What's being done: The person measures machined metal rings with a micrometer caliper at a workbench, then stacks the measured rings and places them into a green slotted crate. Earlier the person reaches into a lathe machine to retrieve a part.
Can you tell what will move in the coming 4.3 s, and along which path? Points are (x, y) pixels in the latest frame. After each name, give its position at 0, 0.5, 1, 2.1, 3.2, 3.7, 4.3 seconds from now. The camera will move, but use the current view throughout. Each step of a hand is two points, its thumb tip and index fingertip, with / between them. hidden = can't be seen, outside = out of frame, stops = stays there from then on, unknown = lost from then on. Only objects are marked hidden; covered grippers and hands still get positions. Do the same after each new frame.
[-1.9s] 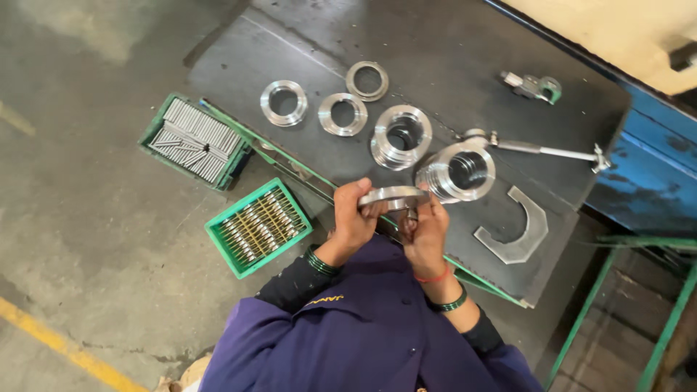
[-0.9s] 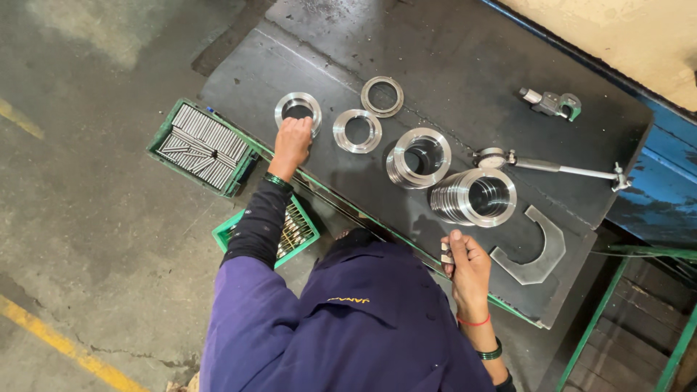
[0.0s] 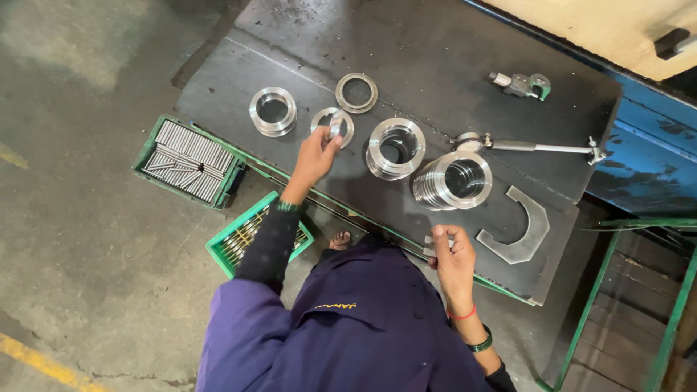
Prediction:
small steel snap gauge: (433, 246) (438, 225) (468, 237) (456, 238) (451, 238) (418, 227) (429, 236)
shiny machined steel ring: (337, 126) (415, 223) (429, 233) (431, 228) (434, 231) (376, 195) (277, 105)
left hand: (341, 133)/(338, 130) (415, 209)/(404, 224) (420, 221)/(398, 240) (437, 202)/(422, 225) (406, 215)/(399, 237) (344, 178)/(350, 194) (299, 115)/(291, 108)
right hand: (439, 228)/(432, 232) (438, 203)/(439, 208) (480, 212)/(469, 220) (456, 222)/(458, 221) (470, 211)/(451, 222) (431, 206)/(416, 215) (441, 216)/(427, 225)

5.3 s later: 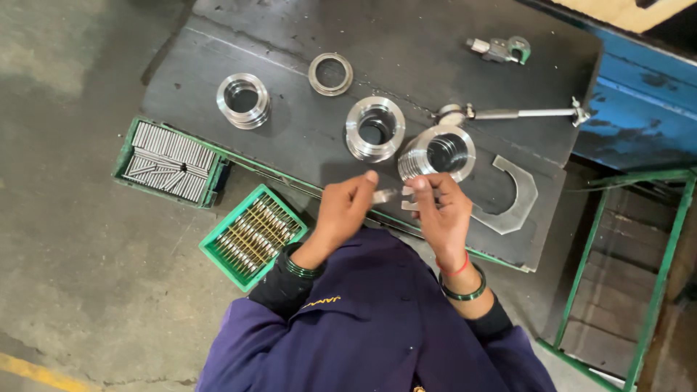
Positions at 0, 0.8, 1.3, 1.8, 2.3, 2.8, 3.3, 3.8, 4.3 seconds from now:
small steel snap gauge: (415, 198) (452, 214) (450, 220) (429, 235) (442, 231) (456, 227) (470, 223) (468, 218) (440, 221)
shiny machined steel ring: (379, 197) (416, 214) (411, 219) (413, 214) (439, 218) (441, 219) (444, 222) (441, 224) (425, 218)
left hand: (370, 175)/(364, 196) (389, 197)/(381, 219) (375, 195)/(386, 213) (375, 193)/(384, 214) (426, 213)/(426, 216) (393, 177)/(387, 166) (439, 209)/(424, 222) (418, 206)/(398, 227) (400, 206)/(399, 205)
right hand: (419, 181)/(415, 185) (461, 189)/(450, 198) (464, 194)/(449, 204) (440, 214)/(430, 197) (441, 215)/(452, 200) (441, 217)/(458, 205) (477, 201)/(475, 206) (487, 193)/(468, 205) (459, 195)/(442, 205)

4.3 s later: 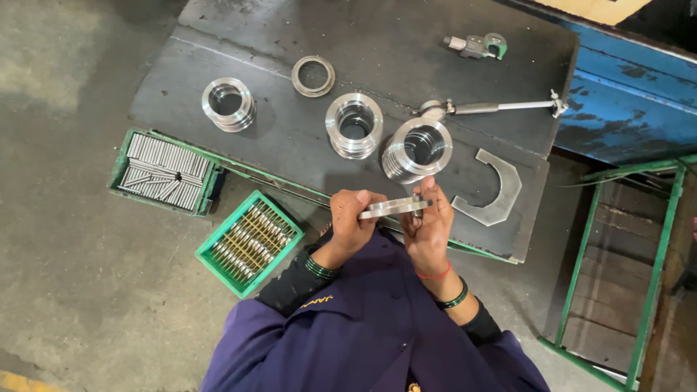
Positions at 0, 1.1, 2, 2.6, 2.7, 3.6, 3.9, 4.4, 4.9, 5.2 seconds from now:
small steel snap gauge: (417, 213) (430, 220) (425, 189) (448, 212) (448, 212) (448, 219) (448, 221) (447, 225) (429, 218) (419, 214)
shiny machined steel ring: (394, 207) (223, 93) (230, 95) stops
shiny machined steel ring: (355, 121) (355, 121) (399, 183) (411, 210) (411, 210) (425, 212) (422, 216) (414, 220) (414, 226) (363, 189)
left hand: (375, 199)/(375, 199) (277, 103)/(257, 83) (392, 166)/(384, 183) (404, 197)/(391, 215) (400, 198)/(387, 219) (411, 204)/(403, 216) (419, 200)/(397, 216) (403, 201)/(384, 221) (384, 208)/(390, 228) (341, 169)/(344, 193)
right hand: (434, 187)/(418, 197) (442, 200)/(432, 207) (435, 172)/(438, 177) (454, 186)/(450, 195) (457, 189)/(450, 199) (435, 209)/(437, 195) (452, 204)/(450, 208) (464, 206)/(451, 215) (441, 201)/(426, 213) (431, 192)/(421, 204)

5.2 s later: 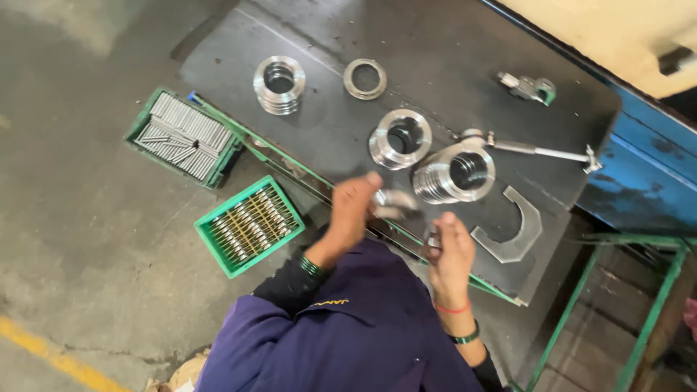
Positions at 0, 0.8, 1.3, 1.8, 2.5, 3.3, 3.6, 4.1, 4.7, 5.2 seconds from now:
small steel snap gauge: (433, 237) (452, 234) (453, 249) (445, 262) (472, 302) (466, 384) (456, 372) (471, 364) (489, 356) (482, 299)
shiny machined steel ring: (390, 201) (272, 69) stops
shiny machined steel ring: (404, 135) (404, 135) (406, 137) (356, 84) (454, 285) (462, 323) (463, 310) (484, 347) (491, 329) (477, 285)
left hand: (371, 177)/(368, 201) (308, 90)/(296, 75) (400, 167)/(408, 140) (332, 91)/(332, 95) (438, 256)/(414, 258) (463, 285)/(459, 283) (479, 276)/(453, 270) (475, 307)/(450, 305) (485, 307)/(458, 298) (459, 255)/(443, 264)
right hand: (451, 219)/(438, 228) (467, 216)/(455, 225) (470, 234)/(457, 238) (461, 252)/(453, 251) (488, 298)/(481, 300) outside/(475, 375) (476, 384)/(467, 364) (468, 350)/(484, 358) (517, 354)/(499, 348) (515, 293)/(490, 288)

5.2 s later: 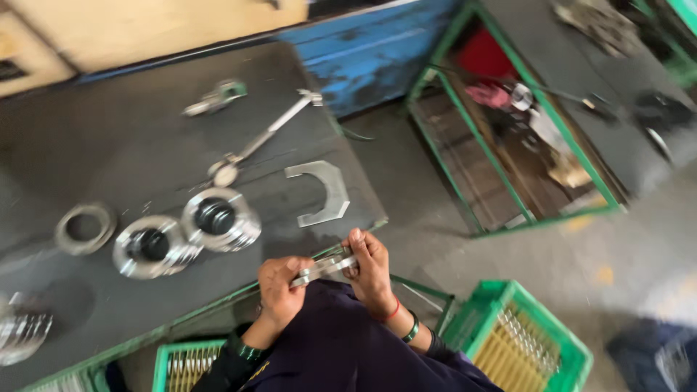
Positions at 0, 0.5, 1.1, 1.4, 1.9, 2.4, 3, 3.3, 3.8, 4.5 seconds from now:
small steel snap gauge: (351, 261) (288, 264) (303, 245) (296, 247) (265, 256) (242, 253) (247, 249) (225, 255) (218, 260) (206, 270)
shiny machined steel ring: (325, 268) (234, 276) outside outside stops
shiny machined steel ring: (147, 247) (147, 247) (147, 247) (147, 247) (153, 226) (225, 279) (218, 286) (204, 294) (184, 310) (176, 306)
left hand: (298, 262)/(299, 278) (202, 278)/(219, 287) (10, 308)/outside (48, 289)/outside (192, 234)/(172, 226) (216, 272)/(236, 277) (213, 282)/(226, 286) (191, 295)/(211, 306) (161, 319)/(188, 329) (162, 302)/(186, 304)
right hand: (359, 233)/(347, 248) (279, 232)/(282, 249) (300, 221)/(295, 236) (293, 233)/(293, 229) (257, 250)/(257, 241) (220, 244)/(231, 239) (223, 234)/(236, 236) (202, 238)/(215, 245) (196, 244)/(206, 255) (182, 263)/(188, 261)

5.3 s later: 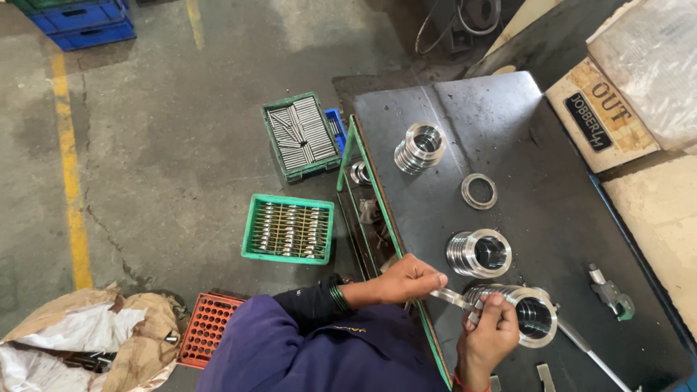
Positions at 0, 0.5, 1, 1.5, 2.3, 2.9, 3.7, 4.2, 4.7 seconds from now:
small steel snap gauge: (477, 313) (458, 316) (469, 348) (470, 357) (462, 367) (498, 344) (514, 370) (503, 366) hidden
shiny machined steel ring: (453, 298) (444, 281) (440, 171) (435, 142) (436, 148) stops
shiny machined steel ring: (488, 253) (488, 253) (488, 253) (488, 253) (488, 253) (486, 261) (490, 339) (467, 333) (466, 331)
left hand: (442, 278)/(422, 296) (425, 252)/(418, 273) (443, 186)/(436, 175) (440, 161)/(445, 144) (468, 250)/(483, 219) (483, 256)/(467, 271) (492, 322)/(463, 327) (462, 305)/(442, 323) (478, 317)/(454, 330)
right hand: (497, 297)/(483, 301) (481, 301)/(467, 306) (473, 344)/(476, 341) (473, 354)/(476, 352) (468, 364)/(469, 361) (511, 336)/(507, 338) (544, 362)/(527, 366) (522, 355)/(506, 352) (484, 348)/(487, 344)

